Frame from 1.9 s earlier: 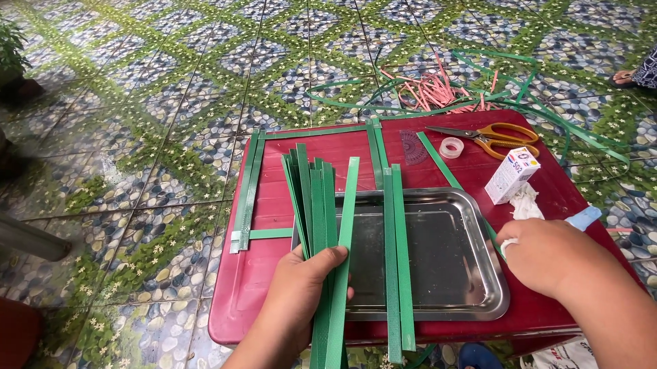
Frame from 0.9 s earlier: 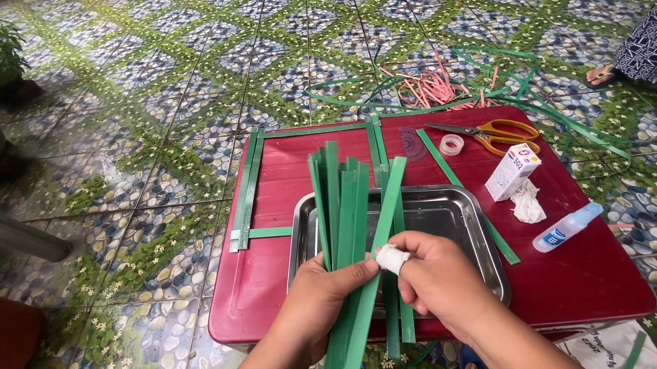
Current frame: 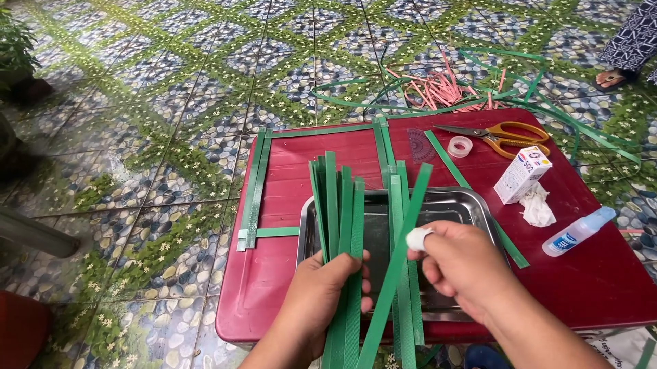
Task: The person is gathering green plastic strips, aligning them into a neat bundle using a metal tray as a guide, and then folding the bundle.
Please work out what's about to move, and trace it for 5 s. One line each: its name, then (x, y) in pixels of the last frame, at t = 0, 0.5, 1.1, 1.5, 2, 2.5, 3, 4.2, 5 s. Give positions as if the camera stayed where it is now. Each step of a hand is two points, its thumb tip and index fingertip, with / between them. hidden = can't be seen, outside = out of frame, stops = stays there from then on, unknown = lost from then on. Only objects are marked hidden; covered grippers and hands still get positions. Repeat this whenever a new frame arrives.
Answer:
bundle of green plastic strips: (343, 256) (356, 260) (351, 260) (339, 259) (337, 262) (343, 263) (350, 264) (343, 265) (344, 263)
left hand: (360, 261)/(367, 258) (382, 269)/(378, 264) (379, 264)/(372, 259) (365, 259)/(352, 258) (352, 261)/(351, 259) (354, 260)/(367, 256) (372, 260)/(372, 252) (377, 266)/(368, 258) (372, 256)/(369, 257)
right hand: (423, 245)/(406, 245) (387, 257)/(375, 258) (381, 250)/(376, 262) (414, 226)/(411, 237) (411, 233)/(407, 247) (396, 243)/(390, 250) (388, 257)/(375, 258) (372, 248)/(372, 262) (378, 248)/(374, 258)

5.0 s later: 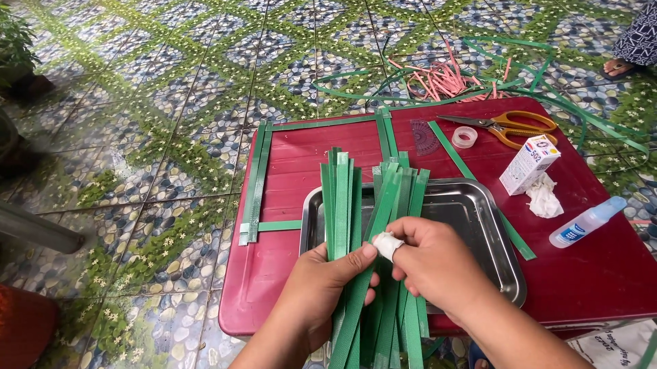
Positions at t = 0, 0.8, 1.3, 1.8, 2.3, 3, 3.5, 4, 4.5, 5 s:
left hand: (374, 249)/(372, 250) (351, 249)/(359, 242) (373, 254)/(372, 247) (369, 253)/(369, 251) (349, 245)/(355, 246) (372, 249)/(373, 248) (364, 246)/(366, 249) (354, 243)/(363, 239) (369, 249)/(366, 252) (359, 246)/(354, 246)
right hand: (381, 240)/(377, 251) (416, 231)/(401, 229) (393, 247)/(378, 243) (383, 242)/(372, 244) (411, 215)/(404, 218) (398, 248)/(378, 235) (391, 237)/(376, 235) (396, 234)/(386, 231) (385, 242)/(373, 239) (383, 233)/(379, 228)

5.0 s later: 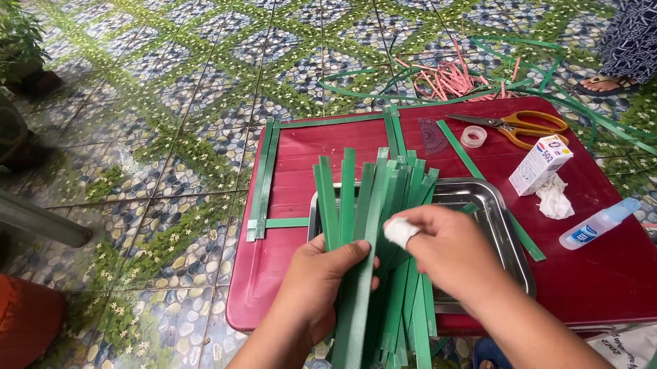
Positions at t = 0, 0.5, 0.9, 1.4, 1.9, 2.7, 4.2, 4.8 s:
bundle of green plastic strips: (351, 256) (343, 256) (347, 258) (348, 259) (352, 258) (375, 259) (398, 221) (344, 157)
left hand: (367, 244)/(362, 244) (357, 237)/(357, 244) (354, 242)/(368, 243) (367, 241)/(374, 239) (375, 244)/(375, 250) (376, 244)/(385, 253) (394, 251)/(369, 199) (380, 170)/(359, 151)
right hand: (391, 231)/(387, 227) (416, 221)/(427, 202) (415, 223)/(407, 229) (406, 234)/(394, 235) (388, 235)/(382, 237) (400, 237)/(386, 241) (470, 237)/(448, 227) (454, 243)/(436, 232)

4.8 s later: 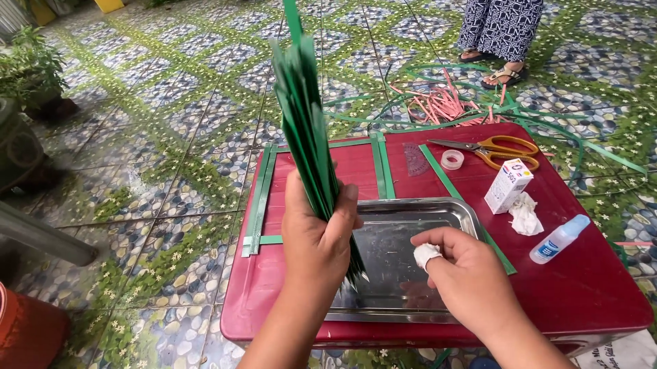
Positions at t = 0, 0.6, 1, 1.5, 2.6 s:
bundle of green plastic strips: (320, 179) (323, 221) (360, 229) (375, 227) (388, 228)
left hand: (350, 190)/(334, 174) (356, 223)/(355, 223) (390, 243)/(385, 223) (383, 257)/(386, 221) (375, 241)/(382, 220)
right hand: (425, 256)/(410, 246) (388, 283)/(386, 258) (371, 302)/(368, 275) (377, 284)/(378, 300) (378, 282)/(387, 291)

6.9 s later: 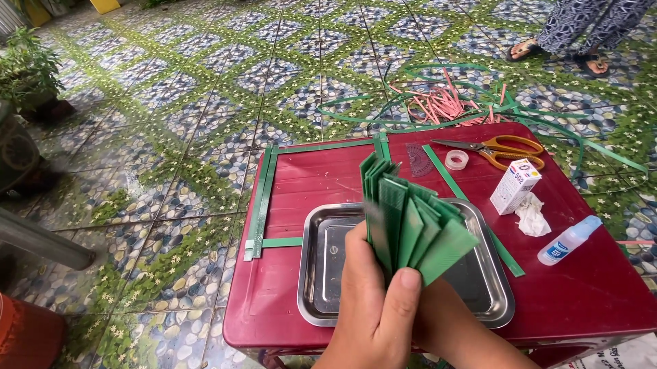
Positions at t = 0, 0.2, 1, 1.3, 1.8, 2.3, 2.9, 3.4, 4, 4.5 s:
bundle of green plastic strips: (406, 241) (405, 246) (406, 242) (390, 233) (391, 222) (372, 223) (368, 218) (361, 219) (377, 227) (378, 227)
left hand: (408, 272)/(393, 217) (433, 292)/(391, 219) (407, 261)/(420, 209) (384, 250)/(401, 211) (382, 232)/(379, 218) (375, 231)/(384, 233) (397, 245)/(386, 231) (391, 237)/(387, 232) (386, 240)/(374, 231) (386, 234)/(386, 217)

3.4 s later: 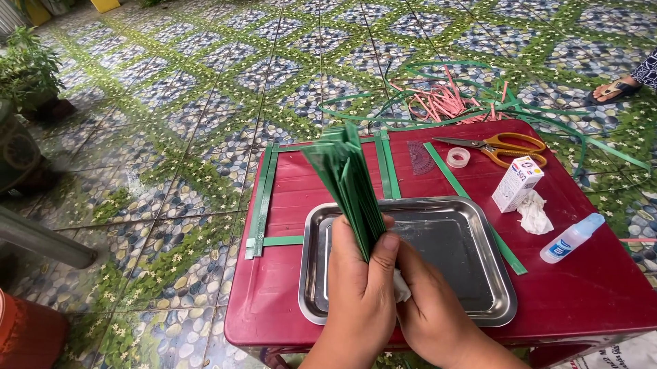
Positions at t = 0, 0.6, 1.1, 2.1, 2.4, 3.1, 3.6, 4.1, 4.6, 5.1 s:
bundle of green plastic strips: (359, 215) (376, 223) (377, 223) (361, 224) (379, 229) (371, 223) (271, 214) (319, 246) (327, 252) (326, 246)
single green plastic strip: (474, 205) (474, 205) (474, 205) (474, 205) (474, 205) (474, 205) (474, 205) (474, 205) (458, 195) (427, 169)
left hand: (390, 234)/(386, 229) (385, 237)/(373, 227) (385, 231)/(385, 214) (410, 236)/(394, 240) (427, 249)/(412, 240) (412, 255)/(397, 244) (297, 209)/(294, 234) (339, 248)/(335, 253) (340, 251)/(333, 256) (330, 256)/(306, 221)
right hand: (381, 267)/(364, 228) (394, 265)/(382, 236) (400, 266)/(390, 222) unknown

